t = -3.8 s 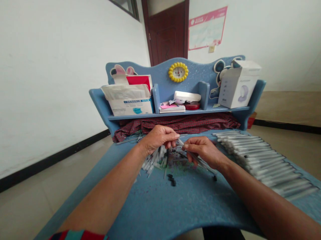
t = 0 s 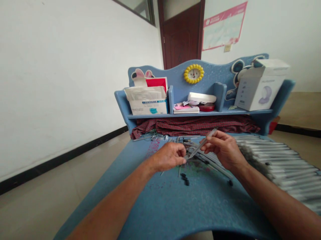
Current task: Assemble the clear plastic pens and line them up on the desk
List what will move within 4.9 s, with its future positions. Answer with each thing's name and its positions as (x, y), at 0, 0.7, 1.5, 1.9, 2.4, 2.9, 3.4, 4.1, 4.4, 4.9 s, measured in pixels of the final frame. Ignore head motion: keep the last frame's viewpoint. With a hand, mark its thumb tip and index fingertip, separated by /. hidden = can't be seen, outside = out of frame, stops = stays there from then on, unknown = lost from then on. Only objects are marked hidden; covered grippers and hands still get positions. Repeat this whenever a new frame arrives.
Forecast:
clear plastic pen: (202, 143) (202, 143) (204, 142) (203, 143) (199, 140) (200, 142) (268, 143) hidden hidden hidden
left hand: (185, 163)/(184, 161) (189, 158)/(189, 157) (189, 152)/(188, 154) (188, 151)/(187, 154) (187, 150)/(186, 154) (192, 150)/(186, 158) (192, 154)/(188, 161) (184, 149)/(181, 154) (181, 150)/(179, 155) (181, 156)/(178, 160)
right hand: (207, 138)/(208, 139) (205, 141)/(207, 138) (205, 138)/(205, 140) (203, 139)/(204, 142) (201, 134)/(200, 145) (199, 149)/(195, 149) (269, 148)/(264, 149) (257, 156)/(252, 156) (215, 162)/(216, 162) (217, 164)/(218, 168)

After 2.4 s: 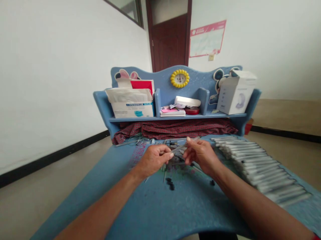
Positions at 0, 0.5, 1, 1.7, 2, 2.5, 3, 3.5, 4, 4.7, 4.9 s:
clear plastic pen: (185, 145) (186, 146) (245, 145) hidden hidden hidden hidden hidden hidden hidden hidden
clear plastic pen barrel: hidden hidden hidden hidden hidden hidden (196, 152) (201, 143) (204, 138) (203, 137) (199, 140)
left hand: (173, 155)/(172, 159) (177, 155)/(172, 164) (178, 159)/(174, 166) (170, 154)/(167, 160) (167, 155)/(165, 160) (167, 161)/(164, 166) (178, 164)/(179, 165) (191, 164)/(190, 168) (194, 166)/(192, 171) (174, 142)/(178, 141) (175, 138)/(174, 137)
right hand: (187, 139)/(186, 149) (185, 153)/(181, 153) (245, 149)/(242, 150) (236, 157)/(233, 157) (200, 166)/(202, 165) (202, 167)/(203, 171) (195, 150)/(198, 154) (201, 142)/(203, 146) (204, 138)/(206, 140) (202, 138)/(205, 137) (198, 141)/(200, 141)

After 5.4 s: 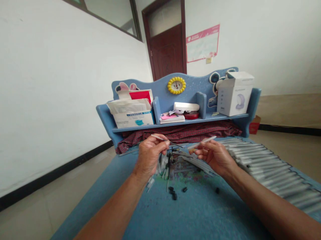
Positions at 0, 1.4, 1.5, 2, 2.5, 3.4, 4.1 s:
clear plastic pen barrel: (202, 143) (202, 140) (200, 143) (195, 151) (192, 151) (193, 155) (191, 157)
thin pen ink refill: (168, 141) (177, 146) (178, 148) (186, 153) hidden hidden hidden
left hand: (170, 143)/(167, 140) (182, 148)/(180, 147) (183, 149)/(180, 149) (190, 154)/(189, 156) (183, 152)/(182, 159) (186, 178)/(185, 179) (181, 170)/(180, 170)
right hand: (200, 143)/(203, 145) (201, 141)/(203, 143) (199, 143)/(199, 147) (191, 153)/(191, 159) (192, 154)/(192, 152) (194, 156)/(192, 154) (192, 158)/(190, 157)

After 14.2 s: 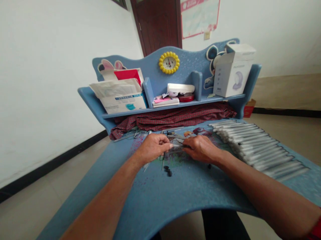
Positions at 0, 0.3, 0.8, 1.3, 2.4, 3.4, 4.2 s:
clear plastic pen barrel: (183, 145) (184, 146) (183, 146) (182, 146) (183, 145) (189, 134) (190, 134)
small black pen end cap: hidden hidden hidden hidden hidden (200, 117) (208, 127)
left hand: (174, 146)/(171, 149) (174, 147)/(171, 151) (174, 148)/(171, 150) (173, 148)/(170, 148) (143, 164)/(146, 165) (164, 143)/(163, 143) (167, 142)/(166, 142)
right hand: (185, 149)/(188, 149) (185, 150)/(187, 147) (184, 149)/(187, 149) (184, 149)/(186, 150) (184, 148)/(187, 150) (185, 138)/(184, 139) (182, 139)/(183, 137)

